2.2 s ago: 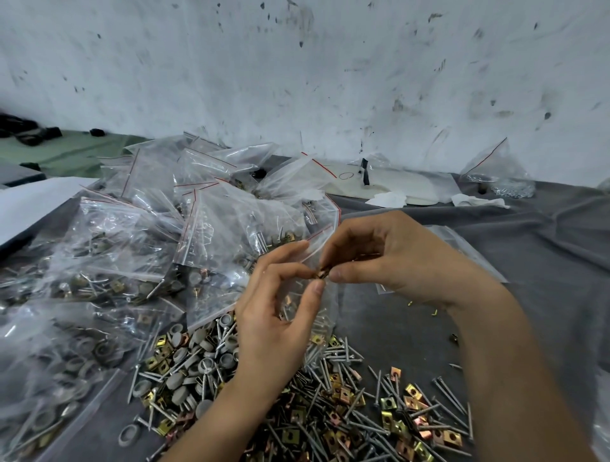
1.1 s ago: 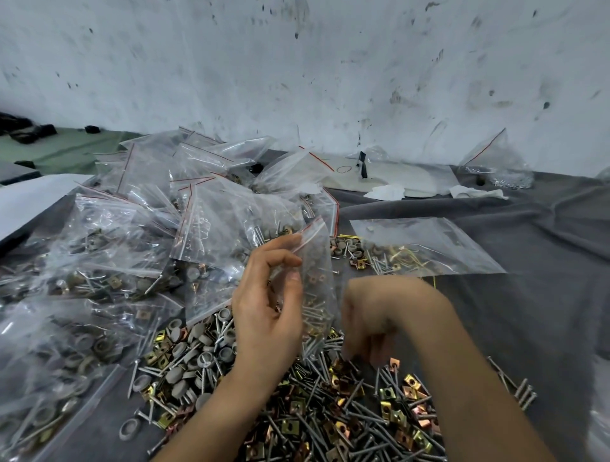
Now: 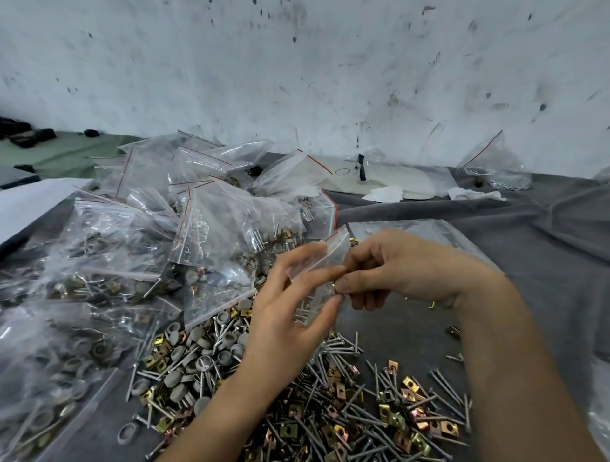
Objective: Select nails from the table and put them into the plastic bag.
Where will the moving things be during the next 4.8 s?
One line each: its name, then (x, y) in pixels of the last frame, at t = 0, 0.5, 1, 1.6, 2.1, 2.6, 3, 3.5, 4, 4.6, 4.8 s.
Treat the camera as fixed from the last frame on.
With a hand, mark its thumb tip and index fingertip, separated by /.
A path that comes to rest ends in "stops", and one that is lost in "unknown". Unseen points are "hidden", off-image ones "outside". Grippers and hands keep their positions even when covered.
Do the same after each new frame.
clear zip bag of nails and fittings: (316, 286) (322, 292) (319, 298) (320, 298) (286, 280) (285, 275) (291, 275) (322, 287) (320, 299) (314, 299) (315, 300)
small brass clip nut: (335, 285) (341, 288) (335, 280) (333, 280) (263, 244) (240, 242) (241, 242) (312, 271) (317, 279) (301, 261) hidden
small brass clip nut: hidden hidden hidden hidden (379, 243) (320, 278) (334, 282) (346, 206) (326, 256) hidden hidden
left hand: (339, 291)/(340, 263) (341, 289)/(335, 274) (329, 279)/(329, 272) (326, 274)/(328, 277) (259, 248)/(266, 245) (234, 250)/(245, 247) (235, 249)/(246, 244) (302, 263)/(309, 255) (303, 272)/(309, 264) (292, 261)/(292, 254) (296, 261)/(288, 251)
right hand: (331, 286)/(337, 293) (338, 278)/(347, 288) (337, 278)/(337, 288) (335, 287)/(333, 291) (382, 238)/(375, 251) (318, 272)/(315, 290) (331, 277)/(327, 290) (348, 196)/(341, 211) (318, 252)/(317, 254) (329, 268)/(324, 269) (323, 268)/(320, 272)

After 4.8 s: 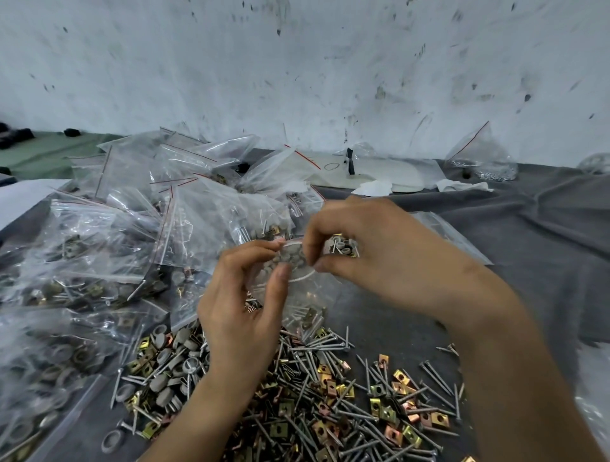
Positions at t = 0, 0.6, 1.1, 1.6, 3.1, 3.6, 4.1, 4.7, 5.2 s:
clear zip bag of nails and fittings: (300, 297) (289, 276) (294, 280) (308, 284) (292, 279) (290, 280) (302, 291) (286, 277) (264, 272)
nail and brass clip: hidden hidden (334, 269) (330, 204) hidden hidden hidden hidden hidden
small metal clip nut: hidden hidden hidden hidden (332, 291) (328, 286) (302, 227) hidden hidden
left hand: (280, 258)/(272, 248) (269, 256)/(270, 253) (269, 258)/(272, 252) (296, 269)/(302, 263) (270, 259)/(277, 248) (264, 256)/(271, 246) (287, 266)/(296, 257) (258, 255)/(268, 244) (244, 249)/(251, 241)
right hand: (308, 264)/(305, 268) (309, 291)/(309, 291) (336, 278)/(334, 271) (325, 216)/(326, 207) (340, 270)/(329, 266) (339, 288)/(326, 280) (299, 223)/(290, 217) (334, 268)/(323, 250) (297, 256)/(290, 257)

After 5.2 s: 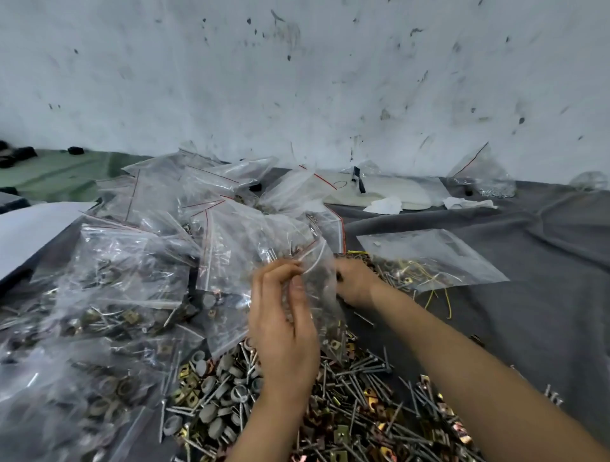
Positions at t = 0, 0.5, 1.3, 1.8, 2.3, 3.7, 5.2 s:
clear zip bag of nails and fittings: (316, 297) (332, 295) (286, 330) (268, 320) (268, 322) (270, 320) (273, 317)
left hand: (296, 275)/(302, 266) (320, 268)/(326, 264) (260, 285)/(271, 279) (221, 277)/(235, 269) (225, 279)/(239, 271) (231, 276)/(249, 265) (229, 274)/(243, 265)
right hand: (325, 276)/(317, 277) (333, 271)/(335, 279) (273, 273)/(273, 267) (297, 292)/(298, 291) (287, 290)/(301, 300) (288, 216)/(283, 208) (274, 229)/(275, 225)

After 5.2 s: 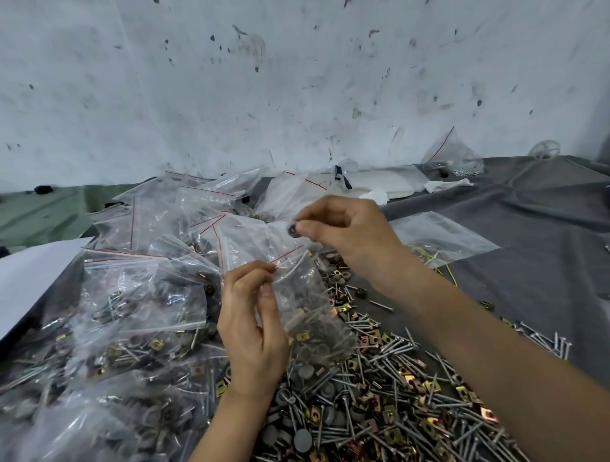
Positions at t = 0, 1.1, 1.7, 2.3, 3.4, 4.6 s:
clear zip bag of nails and fittings: (310, 314) (311, 318) (311, 321) (310, 318) (319, 320) (322, 327)
left hand: (260, 281)/(271, 270) (262, 282)/(273, 271) (260, 282)/(271, 271) (260, 282)/(272, 272) (268, 270)/(276, 272) (277, 273)/(284, 275)
right hand: (295, 231)/(297, 227) (303, 285)/(303, 283) (320, 217)/(314, 219) (338, 314)/(333, 307) (313, 268)/(313, 253) (294, 278)/(293, 275)

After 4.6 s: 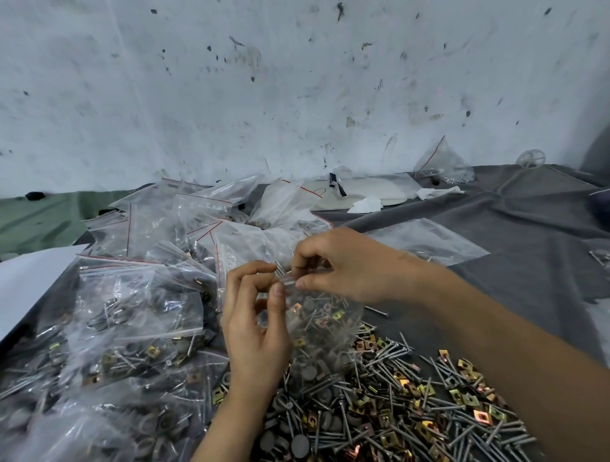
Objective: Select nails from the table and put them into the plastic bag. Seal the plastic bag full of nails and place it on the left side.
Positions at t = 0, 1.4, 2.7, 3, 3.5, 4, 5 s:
clear zip bag of nails and fittings: (319, 331) (316, 334) (316, 332) (315, 330) (314, 329) (285, 266) (315, 254)
left hand: (274, 279)/(281, 281) (278, 285)/(288, 290) (275, 285)/(283, 289) (275, 285)/(283, 289) (289, 283)/(301, 287) (278, 276)/(309, 265) unknown
right hand: (291, 283)/(290, 281) (292, 285)/(294, 283) (313, 274)/(349, 286) (317, 271)/(354, 287) (320, 272)/(344, 298) (354, 239)/(352, 260) unknown

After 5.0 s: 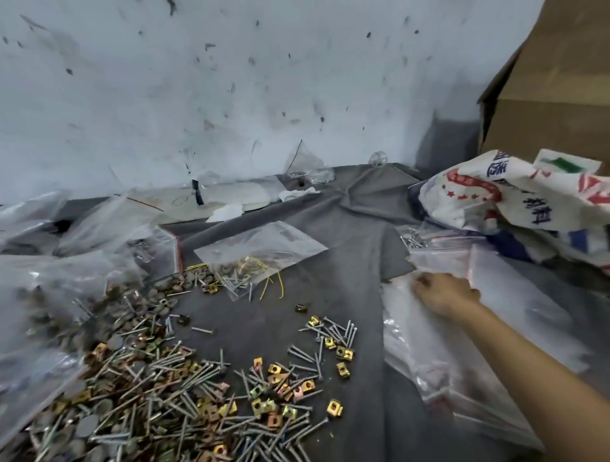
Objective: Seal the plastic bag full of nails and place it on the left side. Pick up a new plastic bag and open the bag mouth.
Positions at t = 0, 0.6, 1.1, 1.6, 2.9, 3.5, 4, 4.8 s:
empty clear zip bag: (434, 329) hidden hidden hidden (215, 380) (226, 372) (236, 376) (243, 378)

